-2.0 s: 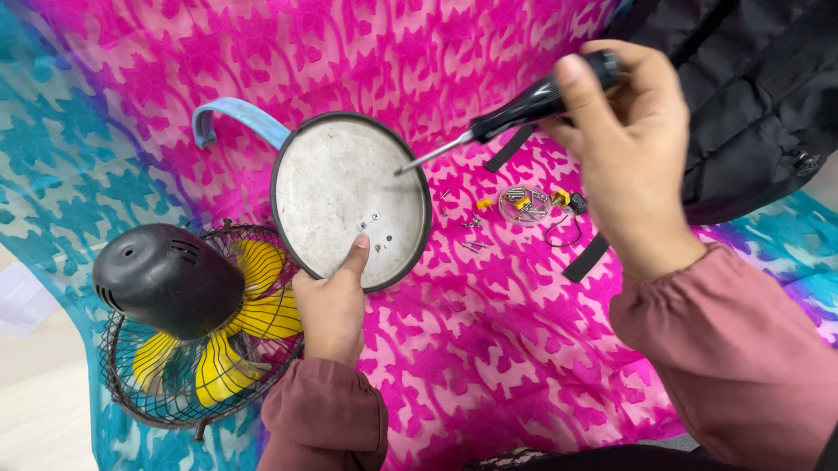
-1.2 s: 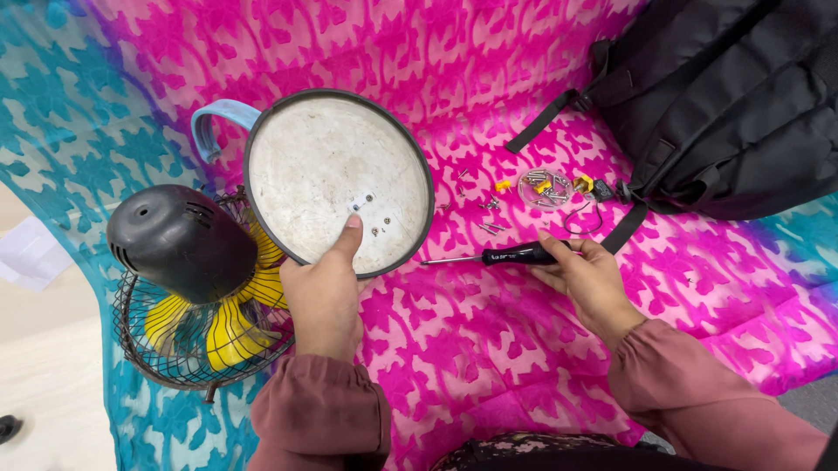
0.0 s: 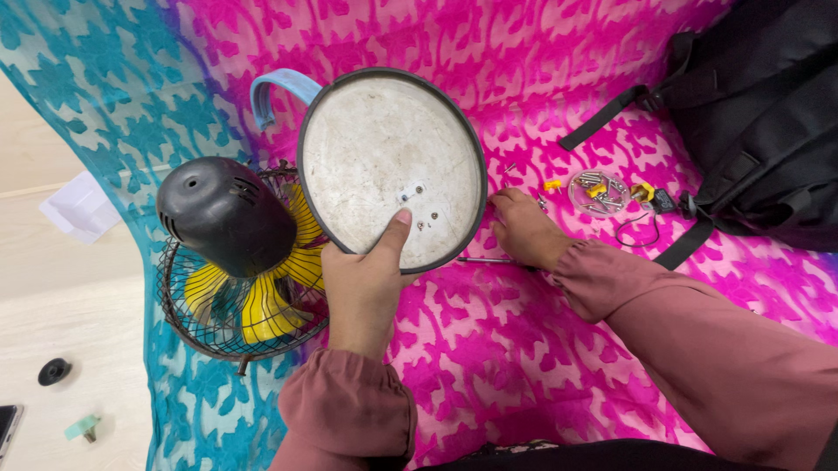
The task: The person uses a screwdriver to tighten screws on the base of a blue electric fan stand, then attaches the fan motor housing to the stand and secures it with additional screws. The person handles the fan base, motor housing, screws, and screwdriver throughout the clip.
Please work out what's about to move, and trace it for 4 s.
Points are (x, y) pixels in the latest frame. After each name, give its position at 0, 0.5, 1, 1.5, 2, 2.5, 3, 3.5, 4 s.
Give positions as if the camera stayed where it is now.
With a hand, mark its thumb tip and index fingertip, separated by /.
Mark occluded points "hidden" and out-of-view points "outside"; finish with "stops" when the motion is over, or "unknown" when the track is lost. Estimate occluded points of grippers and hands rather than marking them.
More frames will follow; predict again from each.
small metal screw: hidden hidden (503, 194) (501, 154) (416, 202) (413, 206) (407, 204) (413, 205) (408, 198)
right hand: (495, 224)/(492, 199) (498, 216)/(498, 208) (506, 200)/(510, 195) (515, 167)/(507, 158) (430, 202)/(429, 193) (425, 206)/(425, 196) (422, 203)/(418, 192) (426, 204)/(421, 197) (481, 166)/(465, 159)

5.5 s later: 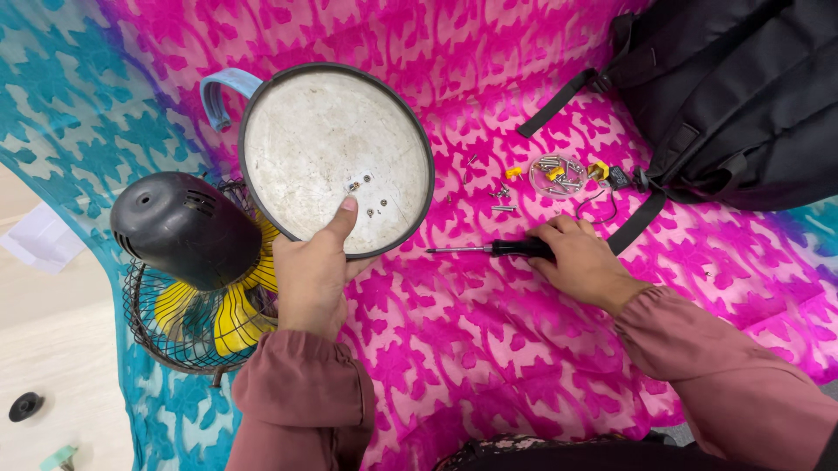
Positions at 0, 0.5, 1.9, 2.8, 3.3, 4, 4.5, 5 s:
black-handled screwdriver: (509, 247) (550, 153) (507, 124) (508, 132) (512, 132) (498, 148) (494, 130) (500, 137)
right hand: (532, 265)/(533, 233) (566, 140)/(572, 124) (515, 110)/(580, 14) (514, 117)/(579, 37) (516, 112)/(583, 30) (475, 152)/(531, 22) (502, 108)/outside (506, 105)/outside

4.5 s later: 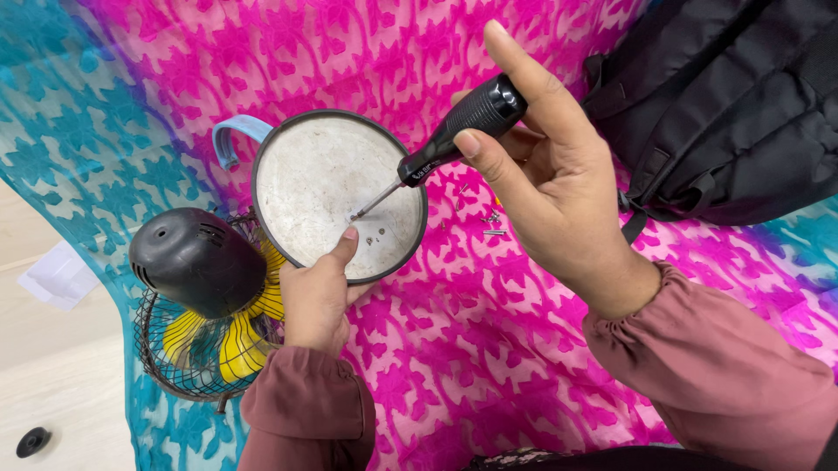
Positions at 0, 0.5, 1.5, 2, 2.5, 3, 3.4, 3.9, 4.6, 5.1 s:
round fan base with blue stand: (339, 198) (334, 198) (327, 197) (328, 196) (330, 198) (331, 198) (328, 202) (321, 203) (335, 201) (331, 199)
black-handled screwdriver: (437, 149) (435, 154) (432, 153) (429, 152) (439, 153) (435, 153) (421, 156) (422, 158) (428, 149) (422, 145)
small metal screw: (354, 217) (350, 217) (349, 217) (346, 214) (346, 215) (346, 215) (337, 218) (328, 219) (340, 219) (338, 217)
right hand: (468, 139)/(501, 28) (471, 136)/(493, 50) (492, 130)/(490, 52) (478, 131)/(486, 49) (503, 128)/(509, 53) (497, 139)/(518, 43) (496, 133)/(494, 51) (499, 128)/(492, 52) (497, 106)/(495, 38) (487, 119)/(491, 40)

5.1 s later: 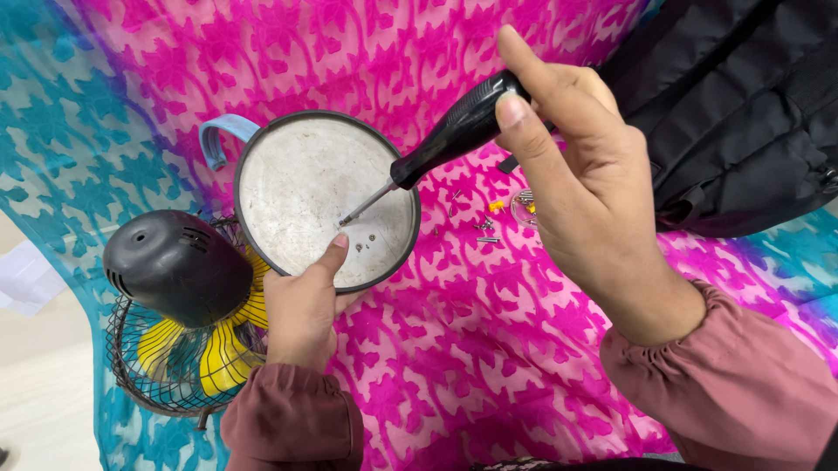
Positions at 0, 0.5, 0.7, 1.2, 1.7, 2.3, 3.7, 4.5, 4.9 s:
black-handled screwdriver: (431, 150) (422, 155) (421, 158) (421, 156) (423, 157) (442, 150) (432, 162) (432, 173) (429, 176)
small metal screw: (342, 222) (339, 224) (341, 223) (343, 219) (349, 220) (356, 222) stops
right hand: (499, 126)/(506, 45) (487, 133)/(488, 40) (472, 144)/(483, 50) (482, 136)/(489, 60) (456, 138)/(466, 50) (500, 98)/(502, 30) (477, 115)/(485, 39) (497, 155)/(486, 69) (480, 165)/(470, 77)

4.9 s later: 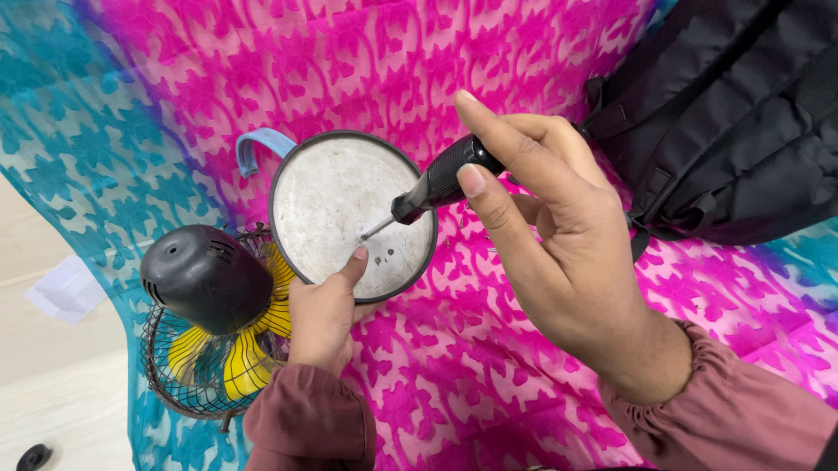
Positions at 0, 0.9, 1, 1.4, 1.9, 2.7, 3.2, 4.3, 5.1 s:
black-handled screwdriver: (428, 192) (448, 185) (446, 183) (433, 190) (428, 192) (419, 190) (418, 186) (418, 181) (426, 176)
right hand: (474, 181)/(463, 105) (502, 165)/(493, 81) (508, 170)/(500, 88) (478, 191)/(480, 104) (475, 188)/(476, 91) (464, 177)/(456, 87) (478, 165)/(463, 88) (459, 169)/(460, 73) (468, 159)/(469, 64)

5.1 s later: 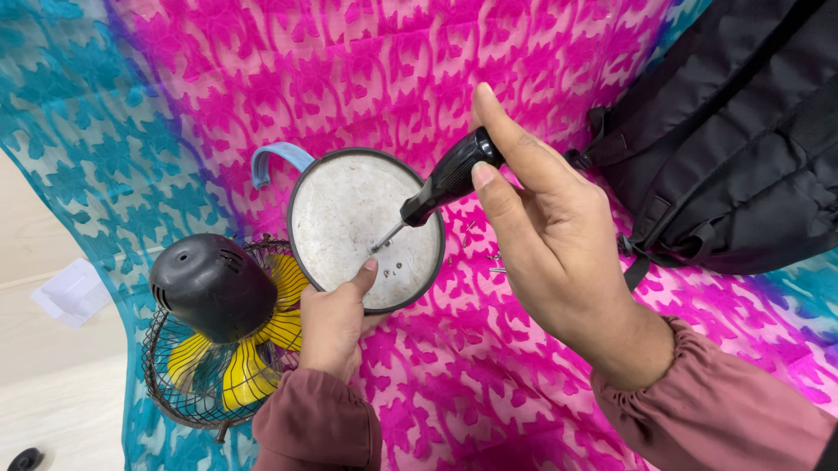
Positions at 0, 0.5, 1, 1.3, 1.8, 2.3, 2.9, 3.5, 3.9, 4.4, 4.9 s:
right hand: (473, 177)/(476, 91) (483, 179)/(476, 102) (476, 194)/(475, 118) (466, 192)/(472, 112) (471, 189)/(474, 114) (473, 177)/(461, 109) (467, 171)/(463, 101) (466, 174)/(465, 99) (459, 175)/(458, 93) (460, 181)/(453, 108) (458, 187)/(457, 105)

